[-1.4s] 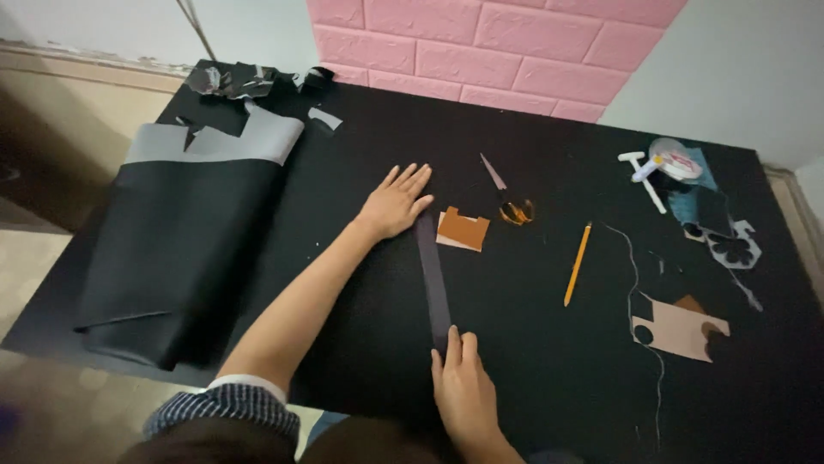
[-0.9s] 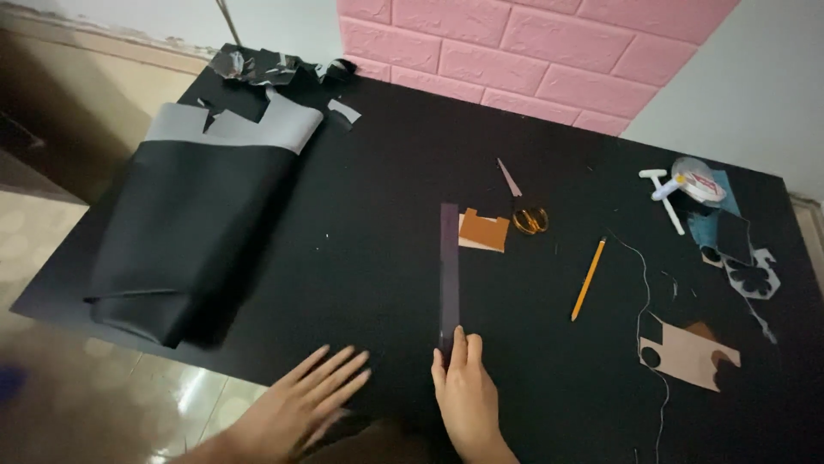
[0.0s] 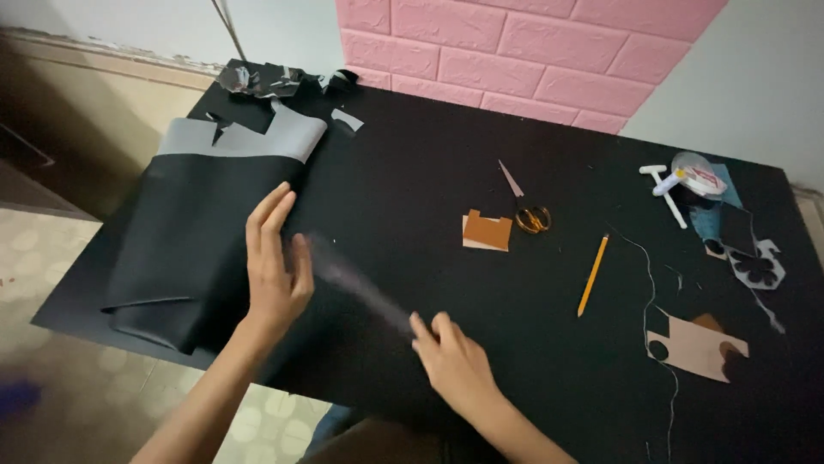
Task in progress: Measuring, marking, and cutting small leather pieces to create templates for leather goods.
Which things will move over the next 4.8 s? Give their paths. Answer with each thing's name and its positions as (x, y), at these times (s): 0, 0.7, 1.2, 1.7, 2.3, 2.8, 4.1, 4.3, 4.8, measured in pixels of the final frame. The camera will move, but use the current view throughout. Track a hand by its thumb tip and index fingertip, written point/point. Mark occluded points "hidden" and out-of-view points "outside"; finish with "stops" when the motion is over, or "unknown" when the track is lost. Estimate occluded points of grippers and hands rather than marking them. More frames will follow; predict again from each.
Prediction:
translucent plastic ruler: (367, 294) (376, 228) (354, 224) stops
notched brown leather piece: (487, 231) (485, 230) (513, 214) (549, 217) (495, 243) stops
rectangular brown leather piece: (478, 244) (478, 244) (478, 244) (478, 244) (458, 224) stops
white T-shaped tool: (668, 195) (668, 195) (668, 195) (668, 195) (668, 195) (668, 195) (668, 195) (670, 186) (745, 173)
left hand: (297, 233)/(291, 197) (394, 280)/(378, 245) (436, 260)/(426, 228) (481, 274)/(474, 246) (450, 240)/(447, 209) (444, 236)/(455, 205) (378, 242)/(392, 229) stops
right hand: (413, 348)/(412, 319) (478, 243)/(485, 220) (530, 217)/(529, 214) (554, 229)/(559, 226) (498, 261)/(497, 248) (618, 228)/(617, 217) (705, 181)/(705, 179) (669, 199)/(676, 196) (758, 186)/(756, 188)

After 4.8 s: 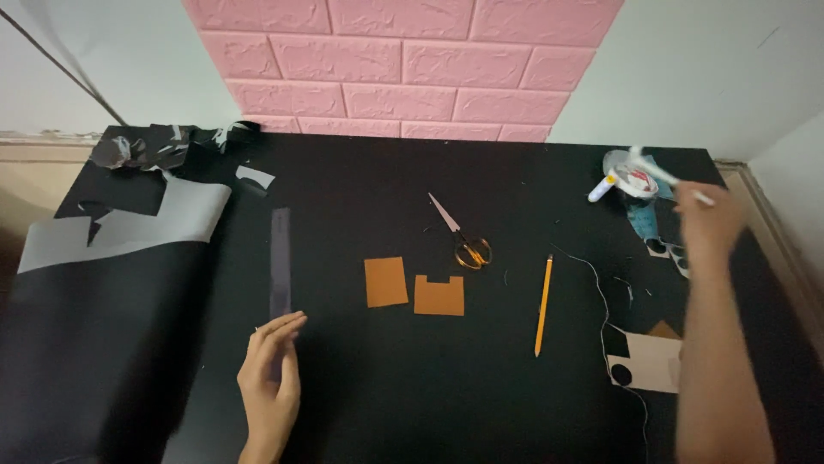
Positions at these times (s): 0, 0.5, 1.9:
white T-shaped tool: (669, 178) hidden (563, 344)
left hand: (292, 340)/(307, 320) (289, 343)/(305, 320) (270, 320)/(261, 290)
right hand: (684, 188)/(683, 188) (795, 233)/(823, 210) (529, 302)/(520, 285)

